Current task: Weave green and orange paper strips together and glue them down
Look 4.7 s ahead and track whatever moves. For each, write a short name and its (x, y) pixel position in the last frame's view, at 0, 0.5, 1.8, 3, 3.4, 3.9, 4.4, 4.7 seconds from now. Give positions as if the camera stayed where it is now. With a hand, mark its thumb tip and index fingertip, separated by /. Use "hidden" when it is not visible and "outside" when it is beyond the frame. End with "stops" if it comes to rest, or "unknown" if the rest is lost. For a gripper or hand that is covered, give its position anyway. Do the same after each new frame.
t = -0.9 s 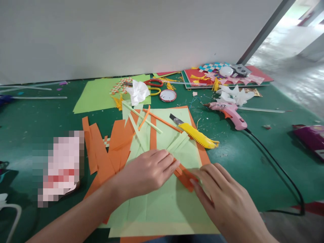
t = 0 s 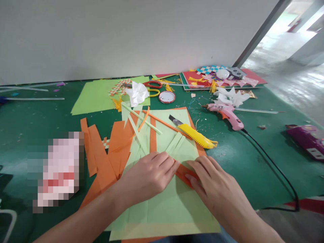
woven green and orange paper strips: (181, 169) (181, 170) (180, 169) (179, 168) (177, 168) stops
left hand: (171, 170)/(177, 164) (171, 169)/(178, 163) (170, 170)/(175, 162) (166, 171)/(172, 165) (168, 171)/(171, 168) (170, 170)/(172, 167) (161, 168)/(170, 167) (164, 169)/(167, 170)
right hand: (193, 171)/(189, 171) (203, 181)/(193, 177) (191, 166)/(183, 159) (192, 167)/(180, 162) (192, 169)/(179, 166) (197, 176)/(177, 167) (192, 175)/(178, 168) (187, 163)/(186, 169)

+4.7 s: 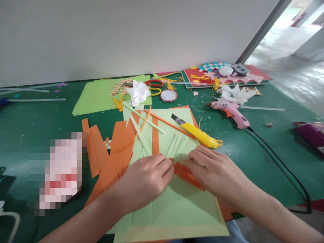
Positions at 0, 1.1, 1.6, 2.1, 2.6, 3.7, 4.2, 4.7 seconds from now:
left hand: (168, 170)/(171, 171) (170, 175)/(167, 176) (167, 165)/(166, 164) (166, 166)/(167, 165) (164, 165)/(167, 165) (165, 167)/(168, 167) stops
right hand: (191, 163)/(191, 169) (180, 161)/(179, 159) (179, 161)/(182, 162) (179, 160)/(181, 161) (180, 160)/(183, 163) (181, 164)/(182, 167) (181, 173)/(179, 173) (181, 177)/(181, 177)

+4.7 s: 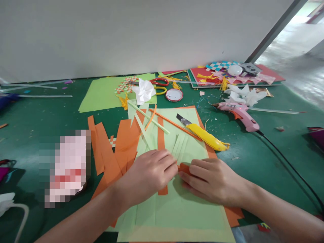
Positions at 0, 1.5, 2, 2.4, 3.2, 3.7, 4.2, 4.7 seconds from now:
woven green and orange paper strips: (181, 166) (186, 172) (185, 173) (184, 172) (183, 171) (184, 168) (187, 169) (189, 170)
yellow utility knife: (202, 134) (202, 134) (199, 123) (171, 113) (143, 116) (147, 114) stops
left hand: (171, 166)/(173, 169) (183, 179)/(176, 170) (182, 180)/(173, 173) (182, 179)/(171, 173) (182, 177)/(172, 172) (181, 175)/(172, 172) (185, 173)/(175, 173) (180, 167)/(179, 168)
right hand: (186, 179)/(186, 179) (211, 150)/(209, 141) (207, 133)/(204, 120) (175, 117)/(173, 112) (155, 115)/(150, 110) (192, 175)/(190, 171) (203, 179)/(197, 177) (209, 180)/(200, 172)

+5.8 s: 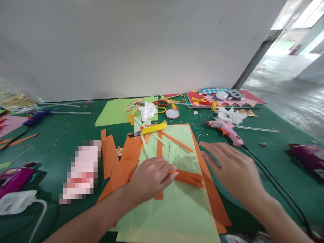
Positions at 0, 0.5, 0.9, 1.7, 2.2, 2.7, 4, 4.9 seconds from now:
pink hot glue gun: (226, 129) (226, 127) (221, 132) (197, 155) (197, 155) (197, 154) (230, 148) (234, 152)
left hand: (176, 173)/(174, 171) (176, 177)/(174, 172) (176, 173)/(172, 171) (176, 174)/(173, 171) (177, 174)/(172, 170) (176, 174)/(172, 170) (167, 171)/(173, 170) (171, 171)/(176, 168)
right hand: (207, 154)/(203, 147) (222, 133)/(233, 139) (226, 142)/(234, 138) (205, 165)/(210, 161) (205, 165)/(210, 161) (205, 165)/(211, 160) (234, 161)/(242, 153) (237, 165)/(243, 157)

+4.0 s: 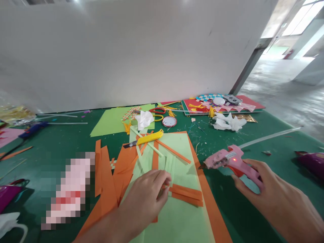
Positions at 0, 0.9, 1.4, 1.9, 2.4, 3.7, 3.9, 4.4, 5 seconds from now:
woven green and orange paper strips: (175, 189) (178, 189) (178, 189) (176, 187) (176, 187) (179, 198) (184, 216) (173, 199) (172, 196)
pink hot glue gun: (230, 161) (237, 164) (237, 164) (236, 163) (237, 163) (245, 165) (246, 165) (243, 167) (238, 169)
left hand: (163, 187)/(169, 186) (166, 187)/(172, 185) (165, 187)/(173, 183) (168, 194)/(161, 176) (167, 191)/(166, 172) (171, 187)/(171, 181) (181, 196)/(186, 195) (174, 184)/(177, 186) (171, 193)/(176, 185)
right hand: (237, 175)/(244, 166) (240, 179)/(247, 170) (239, 178)/(246, 170) (238, 178)/(246, 169) (238, 177)/(246, 167) (242, 176)/(255, 167) (243, 176)/(254, 168) (245, 178)/(254, 164) (193, 198)/(188, 195)

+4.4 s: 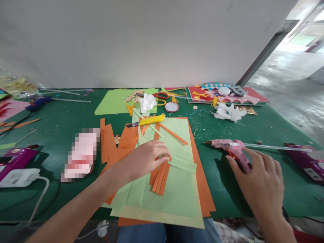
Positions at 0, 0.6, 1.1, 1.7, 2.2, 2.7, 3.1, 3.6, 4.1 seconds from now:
pink hot glue gun: (232, 148) (228, 148) (228, 148) (228, 148) (228, 148) (228, 148) (231, 149) (214, 149) (196, 151)
left hand: (170, 157)/(172, 160) (167, 164)/(171, 160) (168, 165)/(171, 160) (168, 162)/(169, 161) (169, 163)/(170, 160) (168, 158)/(167, 161) stops
right hand: (231, 158)/(243, 148) (185, 170)/(181, 167) (182, 167)/(180, 168) (183, 166)/(180, 169) (185, 164)/(180, 163) (180, 161)/(175, 152) (224, 161)/(241, 155) (213, 159)/(226, 153) (198, 161)/(206, 155)

